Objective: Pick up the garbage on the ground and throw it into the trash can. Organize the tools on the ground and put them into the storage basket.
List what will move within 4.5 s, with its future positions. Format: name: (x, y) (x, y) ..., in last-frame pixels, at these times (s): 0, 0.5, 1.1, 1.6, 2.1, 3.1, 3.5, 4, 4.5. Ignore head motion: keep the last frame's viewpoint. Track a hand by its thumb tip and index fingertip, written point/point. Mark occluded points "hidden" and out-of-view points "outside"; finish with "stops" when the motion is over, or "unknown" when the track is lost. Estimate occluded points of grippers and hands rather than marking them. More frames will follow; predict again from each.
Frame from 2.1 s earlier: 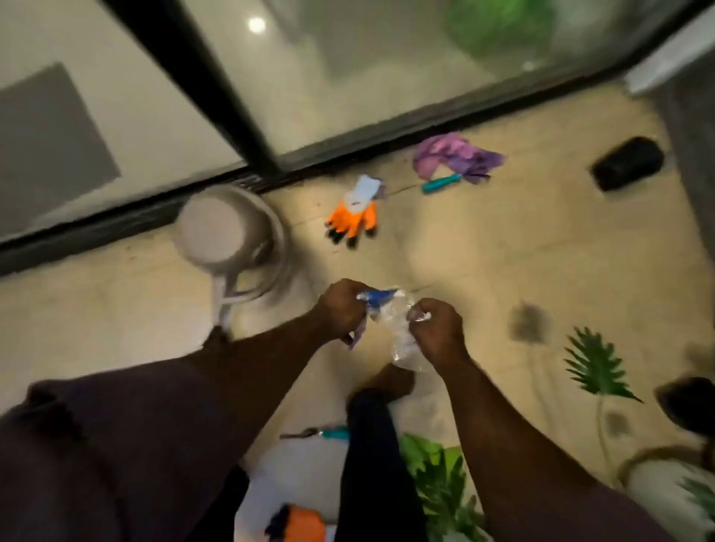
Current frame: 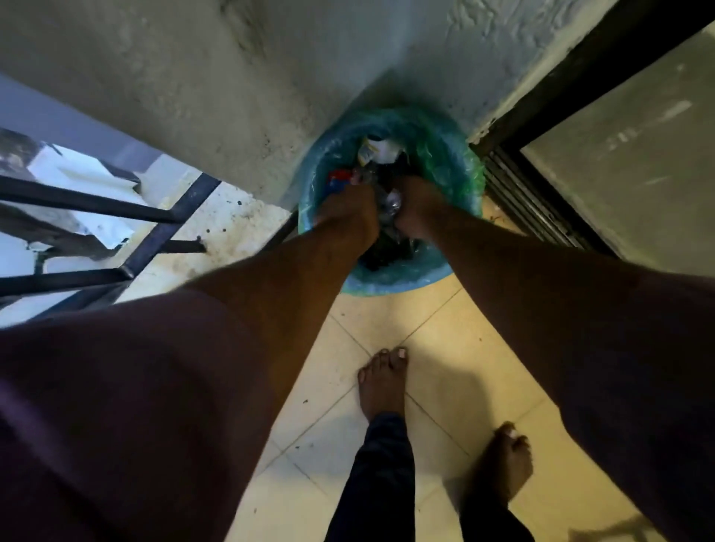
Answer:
crumpled clear and blue plastic wrappers: (382, 199) (407, 227) hidden hidden hidden hidden hidden hidden hidden
left hand: (370, 333)/(362, 329) (428, 315)/(427, 291) outside outside outside outside outside outside outside
right hand: (396, 204)/(390, 186) (529, 320)/(536, 281) outside outside outside outside outside outside outside

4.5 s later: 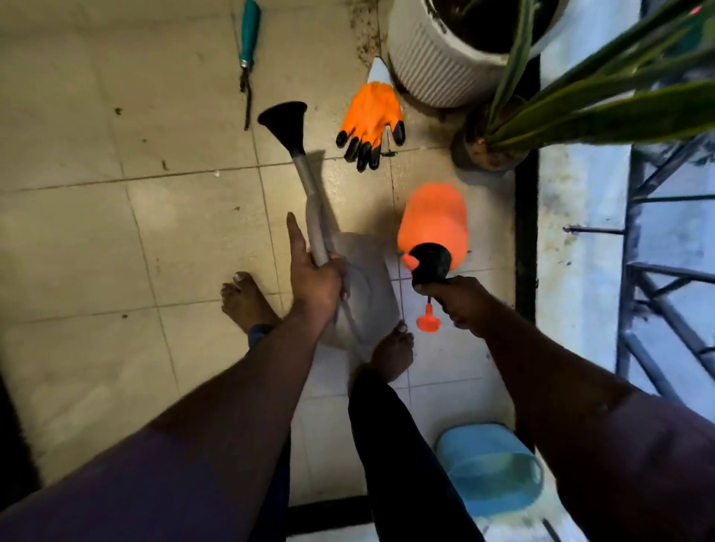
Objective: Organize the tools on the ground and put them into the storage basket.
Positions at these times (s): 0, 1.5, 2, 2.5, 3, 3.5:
grey watering can: (352, 291) hidden hidden outside outside outside
orange pump sprayer: (433, 235) hidden hidden outside outside outside

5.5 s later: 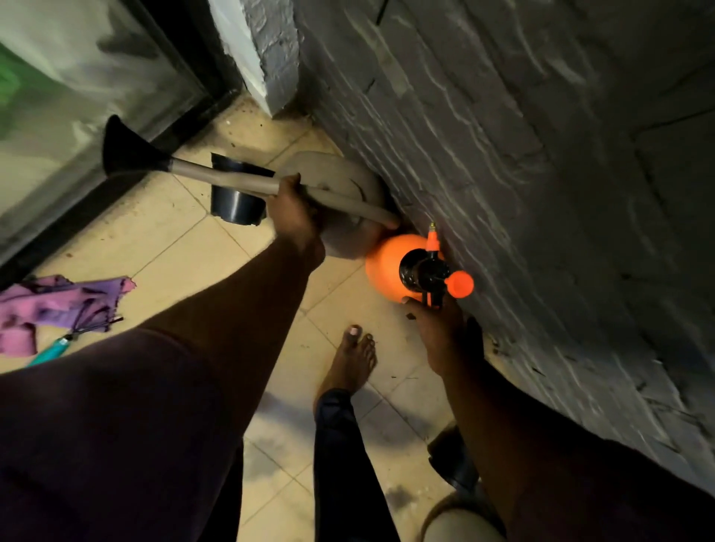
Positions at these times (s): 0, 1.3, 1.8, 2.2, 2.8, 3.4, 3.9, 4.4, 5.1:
left hand: (294, 171)/(306, 177) (90, 397)/(103, 380) outside outside outside outside outside outside outside
right hand: (400, 304)/(418, 294) (98, 410)/(123, 369) outside outside outside outside outside outside outside

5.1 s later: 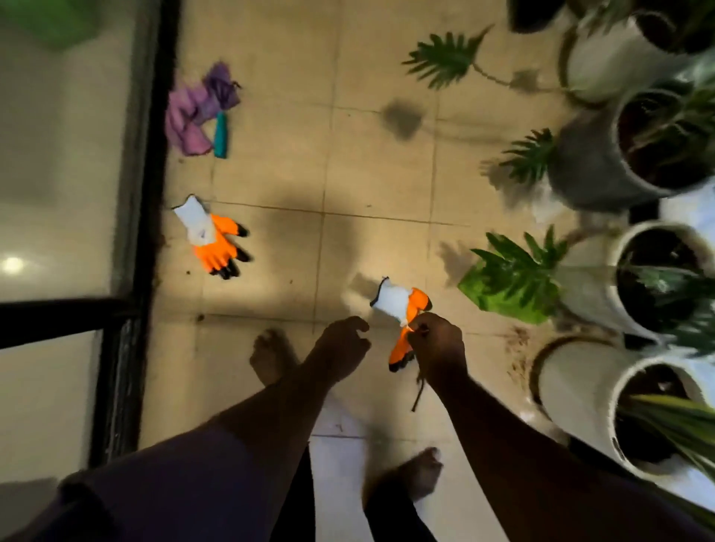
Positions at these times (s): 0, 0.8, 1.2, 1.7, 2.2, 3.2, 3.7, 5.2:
orange gardening glove: (406, 315) (234, 232) (248, 228) (293, 227) (478, 366) outside outside outside
orange gardening glove: (209, 238) (209, 238) (223, 245) (263, 253) (407, 374) outside outside outside
left hand: (367, 346)/(367, 335) (209, 266)/(212, 262) (254, 334)/(245, 332) (252, 261)/(251, 247) (435, 395)/(444, 375) outside outside outside
right hand: (416, 339)/(411, 332) (233, 214)/(243, 210) (247, 218)/(249, 211) (302, 246)/(299, 239) (453, 393)/(479, 380) outside outside outside

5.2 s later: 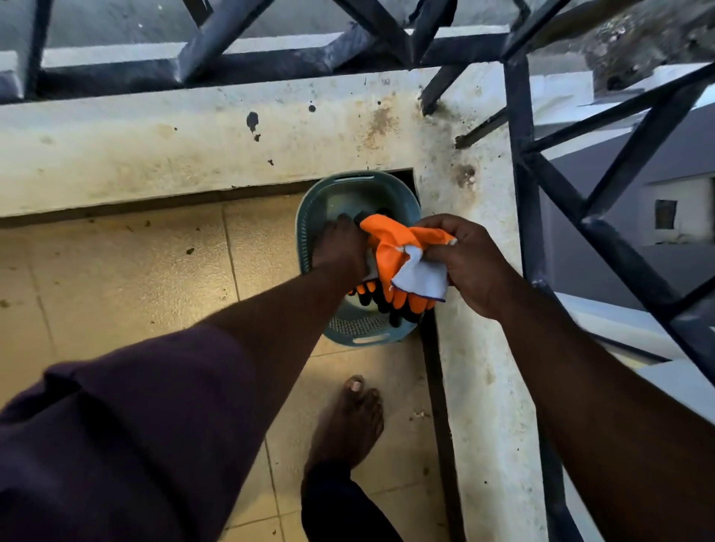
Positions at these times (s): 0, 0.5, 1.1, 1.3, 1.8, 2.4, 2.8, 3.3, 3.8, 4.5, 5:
orange gardening glove: (409, 257) (362, 260) (309, 280) (245, 320) hidden hidden hidden hidden hidden hidden hidden
orange gardening glove: (369, 285) (343, 287) (343, 287) hidden hidden hidden hidden hidden hidden hidden hidden
left hand: (381, 262)/(360, 239) (311, 246)/(312, 218) (238, 302)/(244, 270) (75, 413)/(86, 358) outside outside outside outside unknown
right hand: (412, 249)/(411, 232) (372, 248)/(364, 240) (331, 261)/(331, 236) (170, 377)/(178, 346) outside outside outside outside unknown

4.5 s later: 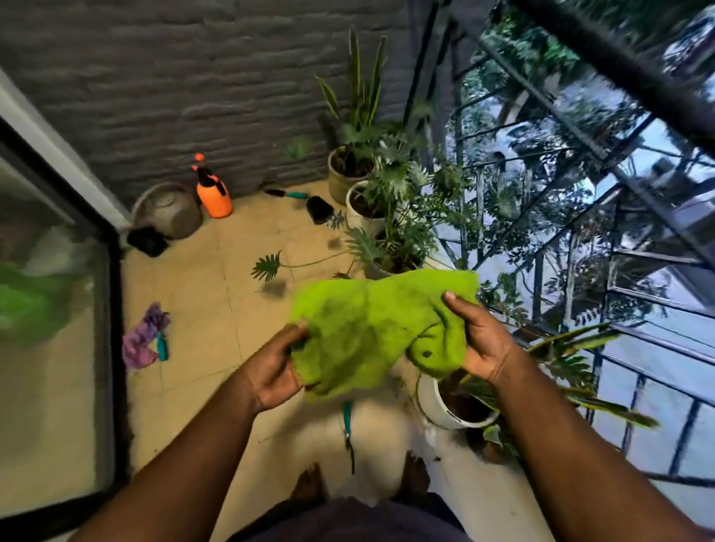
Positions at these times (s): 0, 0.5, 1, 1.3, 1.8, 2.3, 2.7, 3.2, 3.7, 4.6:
green cloth: (380, 324) (373, 288) (349, 248) (328, 219) (393, 220) (409, 221) (391, 212) (373, 215) (362, 227) (338, 225)
left hand: (315, 318)/(338, 316) (335, 278)/(342, 259) (382, 178)/(403, 181) (330, 102)/(331, 110) (331, 246)/(388, 274) (325, 172)/(342, 185) (317, 188)/(310, 166) (301, 193)/(298, 178) (282, 175)/(283, 186) (315, 181)/(327, 176)
right hand: (439, 301)/(412, 291) (518, 268)/(447, 273) (430, 229)/(430, 174) (366, 209)/(352, 182) (402, 187)/(395, 151) (477, 180)/(469, 158) (479, 190)/(505, 132) (462, 180)/(465, 158) (438, 173)/(442, 173) (380, 203)/(378, 195)

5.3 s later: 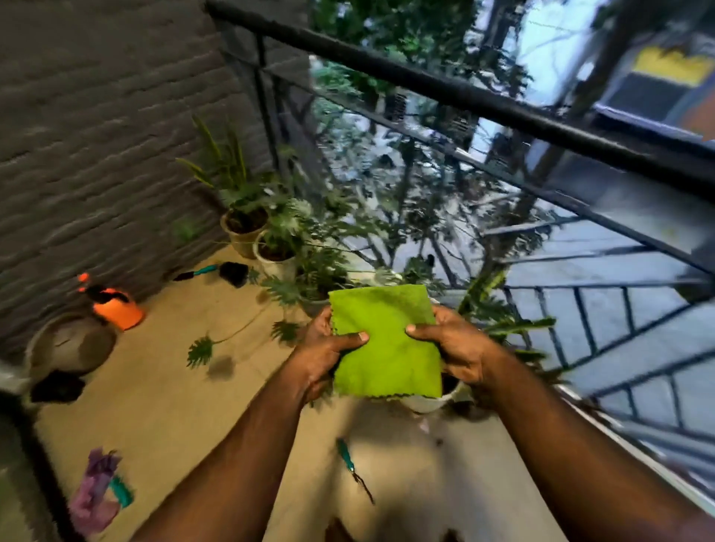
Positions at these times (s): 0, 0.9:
green cloth: (384, 341) outside
left hand: (369, 341)/(361, 311) outside
right hand: (406, 333)/(393, 312) outside

